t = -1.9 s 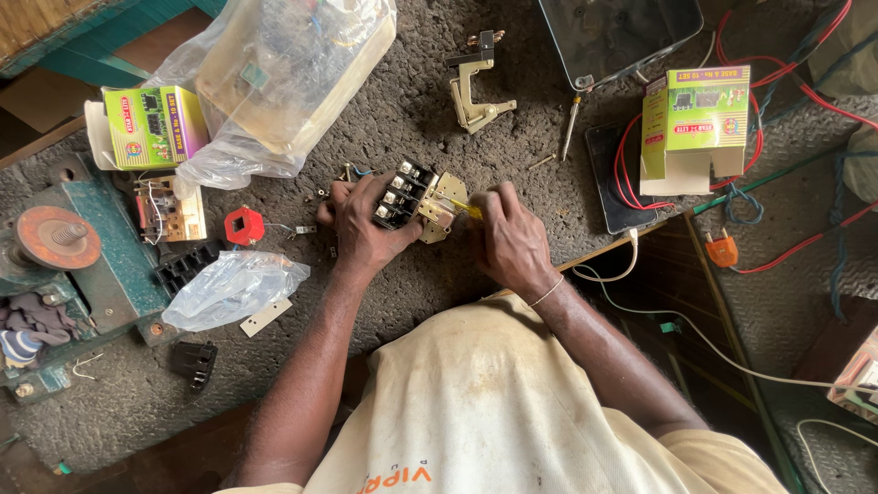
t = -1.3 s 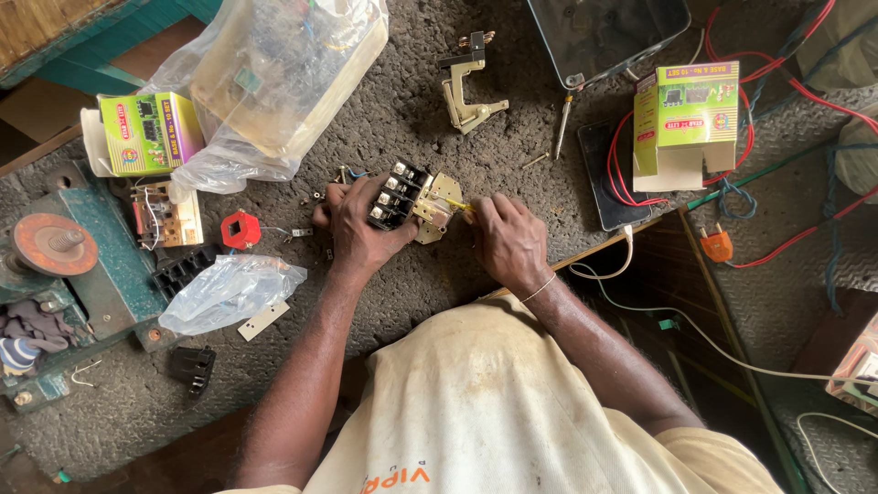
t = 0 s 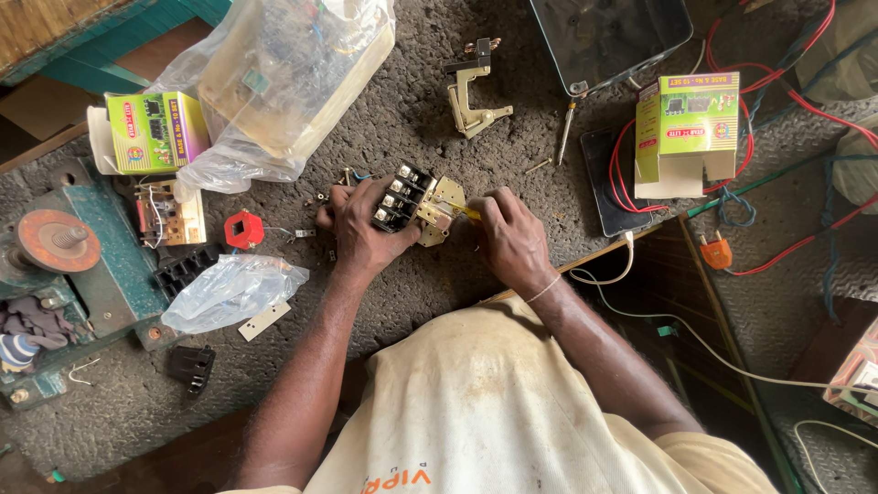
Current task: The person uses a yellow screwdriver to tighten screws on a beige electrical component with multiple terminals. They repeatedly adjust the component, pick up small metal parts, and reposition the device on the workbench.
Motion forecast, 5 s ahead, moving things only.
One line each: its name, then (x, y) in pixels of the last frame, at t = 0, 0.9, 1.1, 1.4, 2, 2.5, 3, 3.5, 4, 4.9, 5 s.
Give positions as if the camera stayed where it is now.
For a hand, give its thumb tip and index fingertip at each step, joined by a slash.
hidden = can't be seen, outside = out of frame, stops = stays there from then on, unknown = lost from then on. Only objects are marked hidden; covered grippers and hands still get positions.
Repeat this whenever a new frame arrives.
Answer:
yellow screwdriver: (468, 211) (465, 211) (464, 215) (476, 267) (444, 253) (438, 254) (438, 251) (441, 253) (444, 254) (494, 237) (494, 237)
left hand: (416, 227)/(398, 183) (416, 227)/(397, 182) (417, 221)/(395, 181) (416, 228)/(391, 189) (419, 230)/(389, 204) (420, 232)/(389, 208) (422, 232)/(390, 208) (419, 232)/(388, 211) (419, 234)/(384, 207) (402, 233)/(357, 207) (409, 254)/(390, 247)
right hand: (468, 220)/(478, 201) (464, 212)/(485, 224) (473, 215)/(483, 220) (490, 265)/(495, 256) (461, 254)/(460, 238) (458, 253)/(456, 238) (464, 252)/(458, 243) (451, 246)/(466, 238) (456, 247)/(468, 250) (477, 263)/(470, 252) (480, 254)/(477, 245)

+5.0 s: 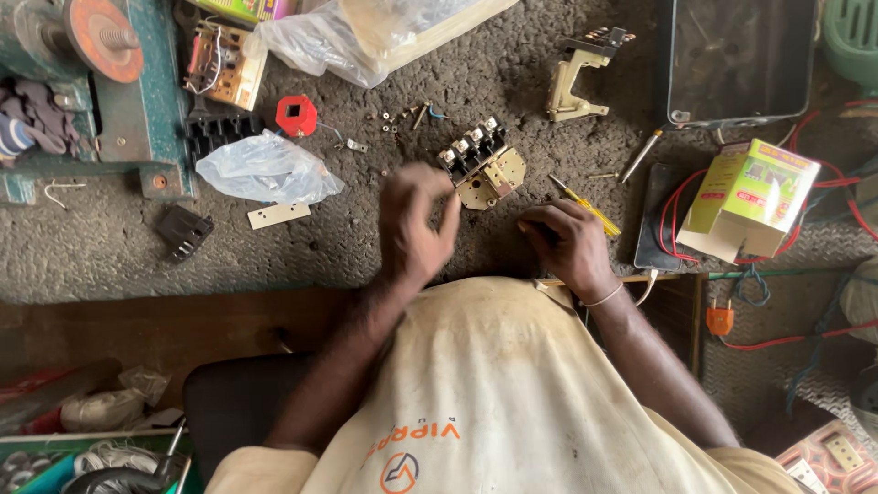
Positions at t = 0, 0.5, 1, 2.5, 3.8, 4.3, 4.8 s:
left hand: (458, 197)/(449, 181) (462, 189)/(463, 171) (484, 219)/(486, 211) (478, 219)/(472, 217) (479, 230)/(436, 173) (448, 185)/(445, 136) (448, 177)/(440, 111)
right hand: (523, 225)/(523, 216) (524, 219)/(525, 209) (513, 214)/(517, 209) (512, 219)/(517, 211) (482, 224)/(484, 219) (476, 185)/(472, 189) (473, 179)/(474, 179)

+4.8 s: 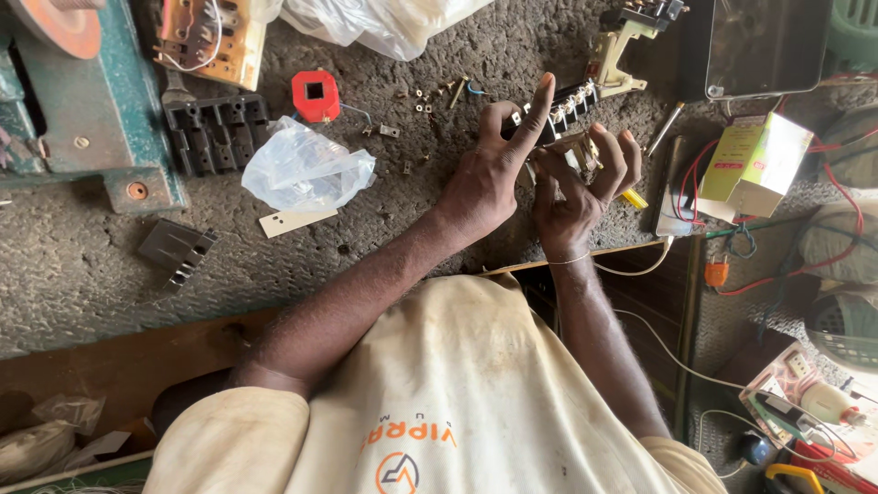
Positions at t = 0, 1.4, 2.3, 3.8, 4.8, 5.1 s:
black and brass contactor with terminals: (562, 128) (554, 123) (549, 127) (539, 133) (562, 169) (545, 160)
left hand: (511, 158)/(548, 89) (521, 155)/(523, 89) (514, 152)/(525, 91) (524, 165)/(497, 91) (509, 169)/(510, 140) (505, 157)/(503, 150)
right hand: (540, 161)/(542, 161) (508, 182)/(530, 152) (520, 182)/(525, 156) (589, 194)/(584, 186) (619, 176)/(621, 128) (590, 149)/(585, 139)

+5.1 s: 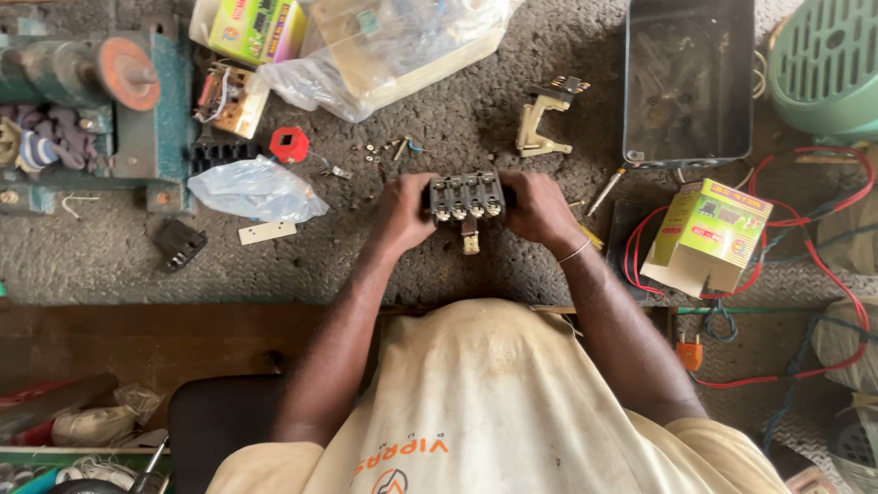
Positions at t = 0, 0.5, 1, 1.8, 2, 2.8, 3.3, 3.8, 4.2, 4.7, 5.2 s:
black and brass contactor with terminals: (466, 204) (466, 196) (470, 214) (451, 223) (451, 223) (453, 212) (463, 231) (470, 225) (470, 225) (470, 225) (469, 212)
beige relay block with white wire: (232, 99) (232, 99) (232, 99) (232, 99) (224, 109) (171, 112) (377, 148) (433, 161) (449, 154) (441, 163) (468, 166)
left hand: (439, 203)/(437, 197) (440, 203)/(440, 185) (438, 216)/(441, 191) (304, 139)/(279, 121) (206, 120)/(142, 85) (190, 160)/(107, 76) (384, 186)/(324, 109) (413, 194)/(406, 147) (443, 166)/(422, 137) (436, 168)/(423, 149) (454, 181)/(446, 149)
right hand: (499, 196)/(492, 187) (484, 203)/(488, 189) (474, 220)/(493, 205) (495, 229)/(507, 191) (492, 221)/(500, 191) (461, 205)/(458, 173) (475, 220)/(464, 197) (474, 141)/(472, 127) (400, 279)/(375, 258) (507, 198)/(494, 176) (496, 203)/(493, 186)

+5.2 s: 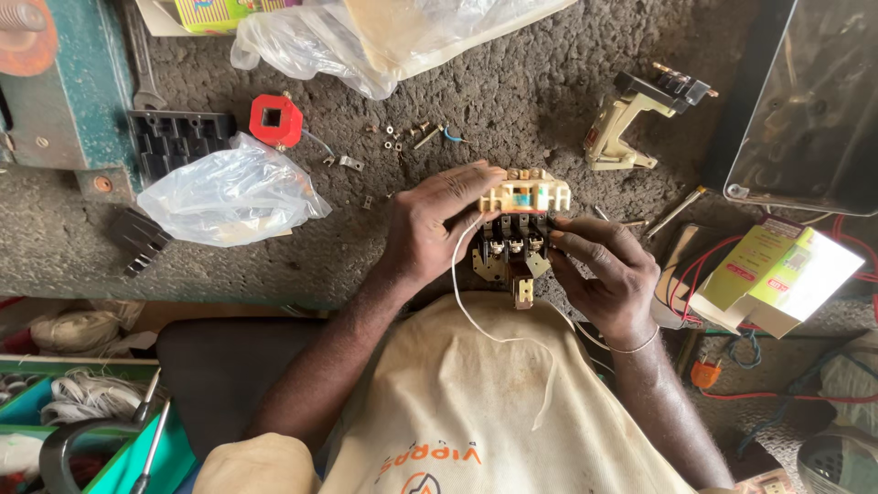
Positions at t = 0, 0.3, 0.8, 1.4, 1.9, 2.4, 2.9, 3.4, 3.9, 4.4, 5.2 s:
black and brass contactor with terminals: (516, 254) (513, 254) (515, 282) (515, 271) (511, 265) (482, 268) (457, 271) (451, 259) (451, 259) (451, 259) (468, 244)
beige relay block with white wire: (524, 193) (520, 193) (580, 64) (564, 69) stops
small clear bluish plastic bag: (233, 195) (233, 195) (233, 195) (233, 195) (233, 195) (233, 195) (233, 195) (233, 195) (192, 225) (267, 235) (267, 235)
left hand: (502, 209)/(502, 173) (497, 204)/(492, 175) (551, 85)/(546, 41) (314, 246)/(299, 236) (288, 284)/(275, 285) (443, 298)/(436, 261) (412, 285)/(418, 261) (274, 246)/(162, 195) (153, 263)/(132, 237) (434, 354)/(357, 283) (464, 295)/(505, 223)
right hand: (552, 249)/(557, 236) (552, 246)/(555, 235) (553, 280)/(556, 264) (543, 277)/(545, 248) (543, 273)/(537, 249) (514, 276)/(519, 250) (473, 305)/(490, 284) (494, 344)/(505, 259) (506, 277)/(503, 233) (409, 143)/(398, 134) (542, 272)/(539, 261)

